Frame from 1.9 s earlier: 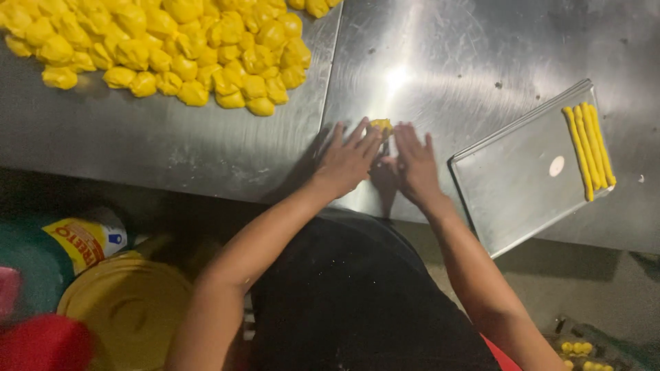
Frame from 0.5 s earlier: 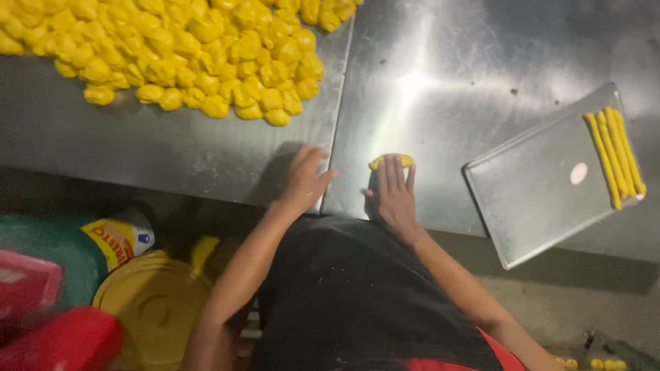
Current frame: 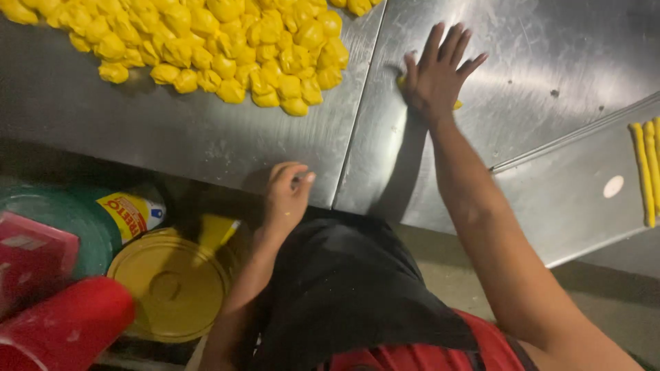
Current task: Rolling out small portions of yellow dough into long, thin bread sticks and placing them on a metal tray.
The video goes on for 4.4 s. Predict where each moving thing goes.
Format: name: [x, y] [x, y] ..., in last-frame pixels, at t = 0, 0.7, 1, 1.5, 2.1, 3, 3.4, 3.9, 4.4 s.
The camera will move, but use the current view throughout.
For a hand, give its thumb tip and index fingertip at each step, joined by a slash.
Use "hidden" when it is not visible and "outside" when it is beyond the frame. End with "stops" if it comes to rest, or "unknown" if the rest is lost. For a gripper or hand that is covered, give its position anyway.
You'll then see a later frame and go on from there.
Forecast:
yellow dough piece: [429, 93] [414, 132] [419, 120] [412, 124] [417, 142] [570, 180] [618, 168] [627, 169] [628, 176]
metal baking tray: [588, 185] [588, 185] [588, 185] [588, 185] [588, 185] [588, 185] [588, 185] [588, 185] [603, 183]
left hand: [310, 176]/[302, 168] [438, 160]/[439, 108] [434, 144]/[433, 80] [436, 116]/[435, 77] [389, 153]/[389, 118] [593, 147]/[602, 148] [657, 136]/outside [659, 135]/outside [530, 167]/[507, 165]
right hand: [408, 55]/[444, 25] [409, 128]/[436, 94] [424, 118]/[442, 77] [445, 110]/[470, 81] [438, 169]/[469, 145] [626, 239]/[638, 237] outside [654, 184]/outside [604, 247]/[613, 262]

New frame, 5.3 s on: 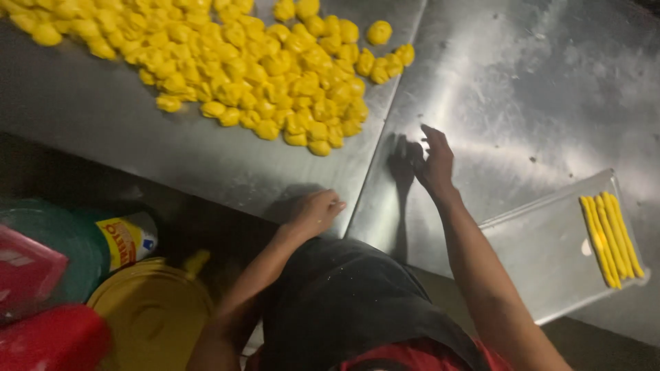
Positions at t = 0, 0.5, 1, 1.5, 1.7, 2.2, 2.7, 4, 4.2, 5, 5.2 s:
yellow dough piece: [379, 73] [401, 82] [427, 182] [422, 185] [418, 189] [418, 186] [423, 187] [420, 185] [417, 192] [408, 217] [406, 231]
left hand: [344, 204]/[335, 205] [296, 195]/[291, 194] [418, 217]/[429, 190] [429, 182]/[434, 174] [423, 187]/[422, 181] [419, 181]/[420, 176] [417, 180]/[417, 176] [464, 181]/[464, 155] [447, 193]/[443, 159] [408, 246]/[409, 201] [394, 250]/[391, 214]
right hand: [416, 143]/[422, 125] [403, 93]/[395, 80] [431, 212]/[445, 181] [440, 188]/[444, 174] [432, 190]/[436, 183] [430, 195]/[431, 191] [438, 197]/[444, 196] [486, 285]/[492, 272] [455, 227]/[472, 205] [417, 228]/[437, 203] [408, 263]/[438, 241]

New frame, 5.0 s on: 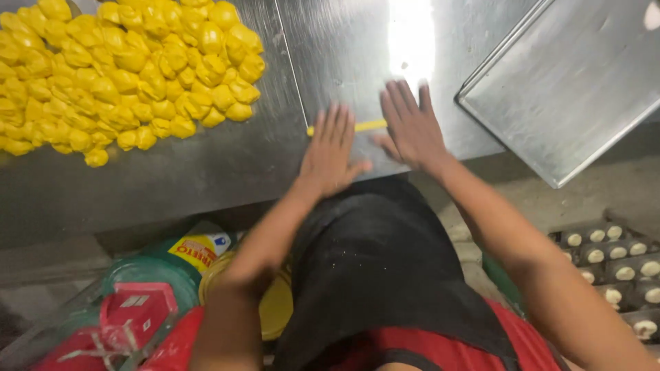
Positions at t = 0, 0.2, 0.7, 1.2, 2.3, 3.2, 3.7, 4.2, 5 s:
yellow dough piece: [366, 126] [373, 141] [369, 137] [442, 113] outside stops
yellow dough piece: outside outside outside outside outside outside [372, 62] [376, 63] [381, 56]
left hand: [371, 164]/[349, 113] [364, 172]/[341, 136] [338, 149]/[319, 114] [380, 102]/[381, 93] [457, 51]/[457, 35] [196, 193]/[193, 189] [271, 148]/[266, 140] [275, 171]/[271, 164] [265, 178]/[262, 171]
right hand: [372, 139]/[387, 92] [381, 180]/[406, 137] [398, 163]/[413, 135] [513, 148]/[524, 127] [625, 45]/[641, 29] outside [353, 11]/outside [346, 31]/[365, 43] [336, 59]/outside

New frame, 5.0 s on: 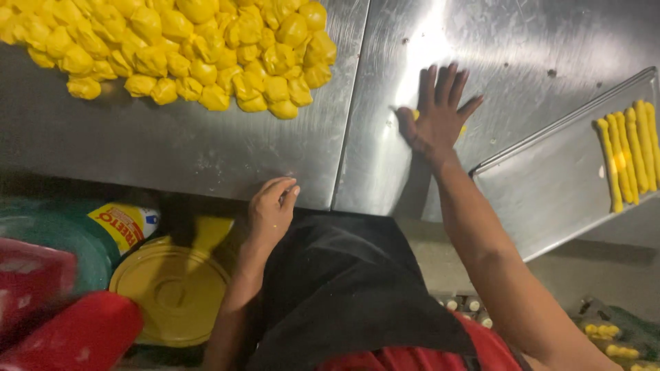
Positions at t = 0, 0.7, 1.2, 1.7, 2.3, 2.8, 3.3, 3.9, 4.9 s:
yellow dough piece: [438, 122] [423, 147] [432, 109] [436, 92] [413, 142] [578, 171] [597, 162] [596, 167] [596, 167]
yellow dough piece: outside outside outside outside outside outside outside outside [412, 109]
left hand: [295, 187]/[293, 179] [440, 201]/[447, 160] [452, 143]/[441, 78] [446, 50]/[426, 1] [367, 138]/[373, 130] [569, 131]/[589, 135] [589, 123]/[620, 114] [381, 167]/[376, 158] [390, 139]/[403, 117]
right hand: [399, 107]/[435, 68] [424, 176]/[434, 140] [455, 107]/[460, 66] [478, 66]/[517, 36] [459, 172]/[466, 159] [616, 217]/[629, 213] [630, 213]/[642, 213] [472, 75]/[480, 48] [418, 137]/[421, 109]

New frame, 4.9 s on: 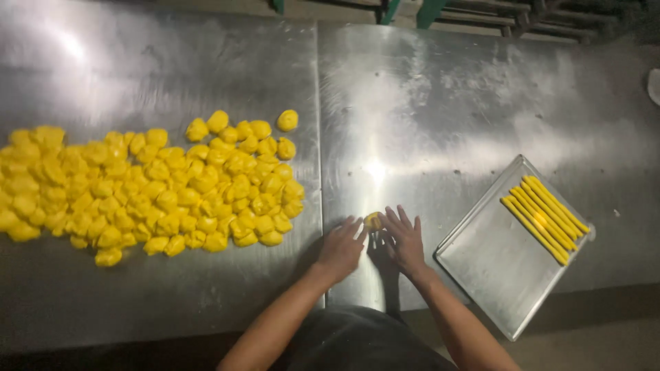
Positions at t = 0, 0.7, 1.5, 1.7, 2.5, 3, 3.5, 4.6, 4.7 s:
yellow dough piece: [373, 221] [373, 222] [375, 219] [362, 227] [376, 212] [378, 227] [381, 230] [377, 253] [381, 254]
left hand: [360, 246]/[365, 227] [384, 250]/[376, 221] [370, 229]/[368, 222] [362, 248]/[361, 230] [327, 272]/[318, 258] [400, 255]/[393, 215] [385, 260]/[377, 228] [343, 262]/[342, 250] [350, 250]/[349, 246]
right hand: [382, 240]/[377, 219] [390, 237]/[390, 215] [376, 237]/[381, 231] [375, 249]/[369, 231] [348, 217]/[370, 192] [368, 234]/[378, 203] [388, 245]/[391, 218] [410, 268]/[416, 248] [421, 269]/[423, 258]

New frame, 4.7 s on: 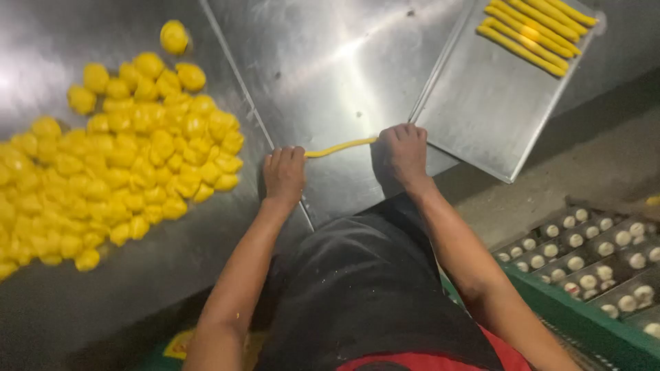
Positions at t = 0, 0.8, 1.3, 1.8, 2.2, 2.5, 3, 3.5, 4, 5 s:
yellow dough piece: [341, 146] [491, 43] [533, 46] [528, 42] [512, 61] stops
yellow dough piece: [174, 37] [174, 37] [174, 37] [174, 37] [174, 37] [173, 37] [334, 119] [320, 86] [331, 111] [337, 119]
left hand: [306, 157]/[303, 152] [510, 1]/outside [495, 25]/[491, 23] [389, 72]/[385, 63] [244, 198]/[237, 196] [180, 241]/[173, 241] [236, 203]/[229, 198] [297, 198]/[291, 192] [299, 183]/[291, 177] [335, 129]/[329, 121]
right hand: [390, 145]/[388, 133] [496, 92]/[494, 85] [565, 71]/[575, 64] [501, 56]/[521, 41] [253, 85]/[224, 58] [174, 57]/[138, 40] [333, 145]/[325, 129] [315, 98]/[307, 88] [304, 93]/[305, 78] [342, 128]/[334, 117]

